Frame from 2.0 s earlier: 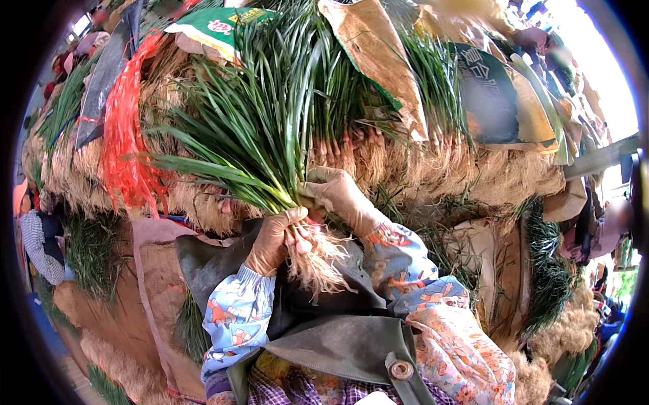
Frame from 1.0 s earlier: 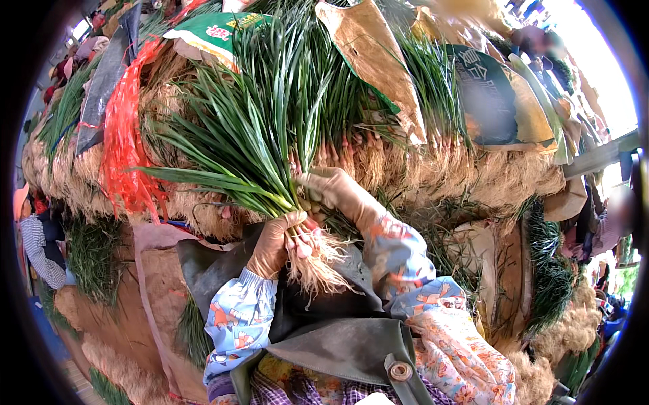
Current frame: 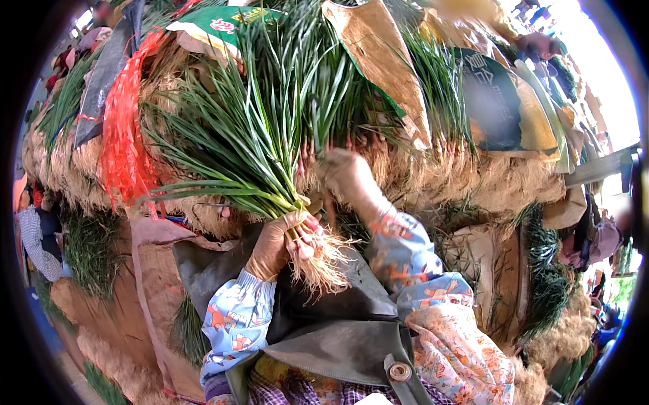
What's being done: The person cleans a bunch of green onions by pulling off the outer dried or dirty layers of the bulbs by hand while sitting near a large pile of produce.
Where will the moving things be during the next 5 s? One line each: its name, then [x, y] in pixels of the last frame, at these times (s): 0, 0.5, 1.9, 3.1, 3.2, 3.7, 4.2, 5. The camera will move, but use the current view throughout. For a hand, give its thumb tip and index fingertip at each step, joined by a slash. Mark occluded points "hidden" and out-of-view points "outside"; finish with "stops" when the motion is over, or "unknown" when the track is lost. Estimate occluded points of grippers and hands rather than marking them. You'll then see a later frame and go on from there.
bunch of green onions: [259, 177] [250, 180] [222, 177] [255, 178] [259, 178] [250, 183] [254, 180] [230, 182]
single green onion: [320, 147] [288, 159] hidden hidden hidden hidden hidden hidden
single green onion: hidden hidden hidden [309, 155] [310, 156] [286, 162] hidden hidden
left hand: [299, 215]/[306, 204] [281, 217]/[300, 197] [256, 222]/[274, 183] [298, 218]/[314, 205] [295, 221]/[315, 206] [288, 219]/[297, 202] [296, 216]/[307, 199] [278, 217]/[297, 198]
right hand: [318, 168]/[317, 163] [328, 211]/[332, 212] [330, 181]/[333, 187] [313, 167]/[310, 175] [316, 169]/[312, 176] [337, 167]/[339, 172] [338, 148]/[341, 151] [319, 141]/[330, 140]

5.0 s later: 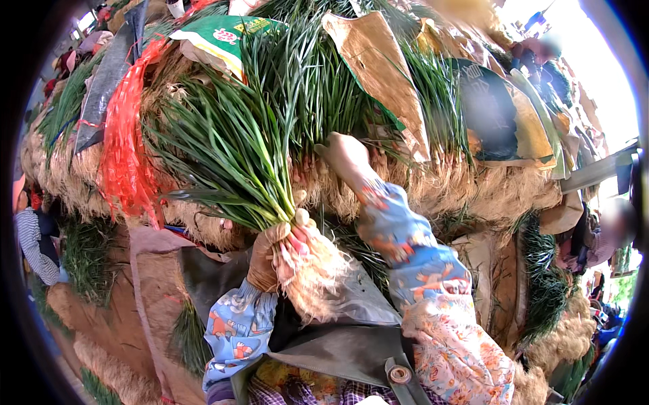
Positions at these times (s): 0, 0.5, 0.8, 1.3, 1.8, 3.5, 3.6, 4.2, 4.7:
bunch of green onions: [248, 187] [270, 186] [275, 189] [254, 194] [266, 187] [257, 193] [258, 193] [258, 197] [264, 190]
single green onion: hidden [350, 149] [328, 154] [302, 171] hidden hidden hidden hidden hidden
left hand: [295, 225]/[313, 207] [313, 226]/[320, 209] [322, 225]/[329, 218] [295, 235]/[308, 217] [292, 230]/[306, 215] [297, 231]/[307, 212] [300, 227]/[310, 208] [285, 240]/[301, 210] [308, 226]/[318, 230]
right hand: [334, 152]/[345, 152] [350, 172]/[346, 177] [326, 173]/[325, 178] [359, 201]/[356, 206] [323, 187]/[319, 190] [370, 168]/[370, 169] [368, 227]/[371, 220] [362, 208]/[358, 209] [310, 194]/[319, 191]

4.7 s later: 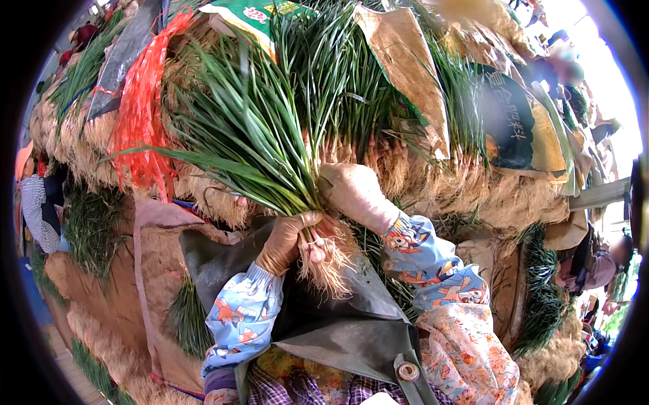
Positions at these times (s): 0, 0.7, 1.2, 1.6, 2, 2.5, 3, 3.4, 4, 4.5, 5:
bunch of green onions: [272, 172] [215, 191] [250, 164] [255, 162] [259, 177] [272, 181] [284, 184] [290, 186] [301, 187] [290, 189] [289, 188]
single green onion: hidden hidden [345, 88] [473, 102] hidden hidden hidden hidden hidden hidden hidden
single green onion: hidden hidden hidden hidden hidden [422, 133] [337, 178] hidden hidden hidden hidden
left hand: [315, 212]/[324, 217] [243, 245]/[268, 198] [280, 213]/[298, 185] [290, 199]/[305, 182] [282, 206]/[294, 181] [306, 222]/[314, 194] [322, 223]/[334, 225] [308, 230]/[331, 211] [302, 234]/[327, 214] [298, 233]/[326, 211] [300, 228]/[329, 200]
right hand: [319, 180]/[327, 178] [355, 180]/[355, 180] [346, 116]/[348, 120] [478, 118]/[465, 112] [409, 274]/[410, 273] [413, 150]/[409, 156] [362, 170]/[360, 180] [370, 199]/[360, 188] [337, 203]/[325, 195] [370, 217]/[365, 197] [379, 216]/[377, 211]

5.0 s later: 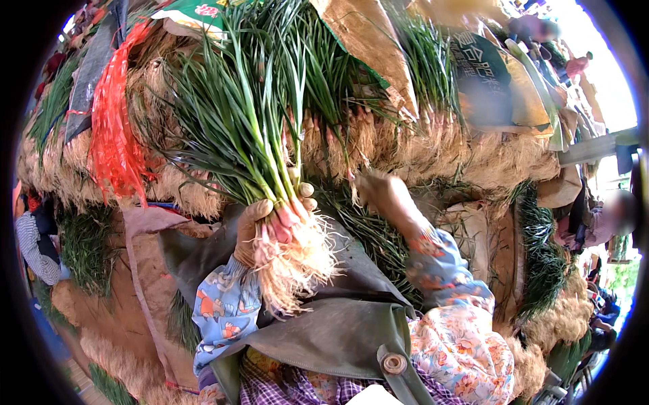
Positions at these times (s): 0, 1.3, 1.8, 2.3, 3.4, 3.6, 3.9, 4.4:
bunch of green onions: [253, 167] [255, 165] [265, 164] [264, 164] [215, 155] [240, 154] [243, 152] [260, 161]
single green onion: hidden [343, 98] [302, 132] [302, 142] hidden hidden hidden hidden
single green onion: hidden hidden hidden hidden hidden hidden [356, 108] [325, 126]
left hand: [267, 204]/[297, 174] [282, 202]/[301, 175] [288, 200]/[310, 186] [285, 200]/[303, 195] [242, 203]/[267, 157] [261, 190]/[282, 162] [267, 191]/[287, 166] [297, 203]/[310, 187]
right hand: [359, 188]/[357, 184] [336, 118]/[346, 123] [303, 150]/[301, 160] [333, 164]/[327, 166] [374, 160]/[376, 160] [327, 114]/[340, 116] [348, 120]/[350, 124] [324, 134]/[314, 144]

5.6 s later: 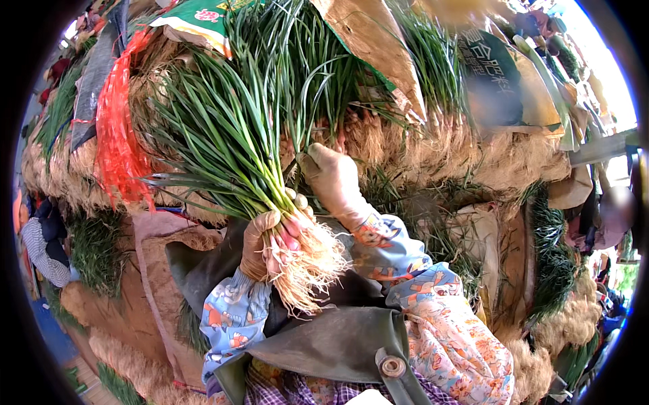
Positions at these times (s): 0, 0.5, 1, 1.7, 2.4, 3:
bunch of green onions: [251, 177] [233, 175] [244, 172] [255, 166] [241, 176] [272, 165]
left hand: [270, 217]/[291, 195] [250, 215]/[279, 180] [275, 214]/[295, 184] [290, 211]/[312, 208] [266, 227]/[298, 185] [297, 209]/[314, 214]
right hand: [299, 155]/[304, 160] [351, 172]/[358, 177] [357, 130]/[360, 132] [308, 157]/[304, 165] [343, 124]/[351, 135] [314, 178]/[316, 182]

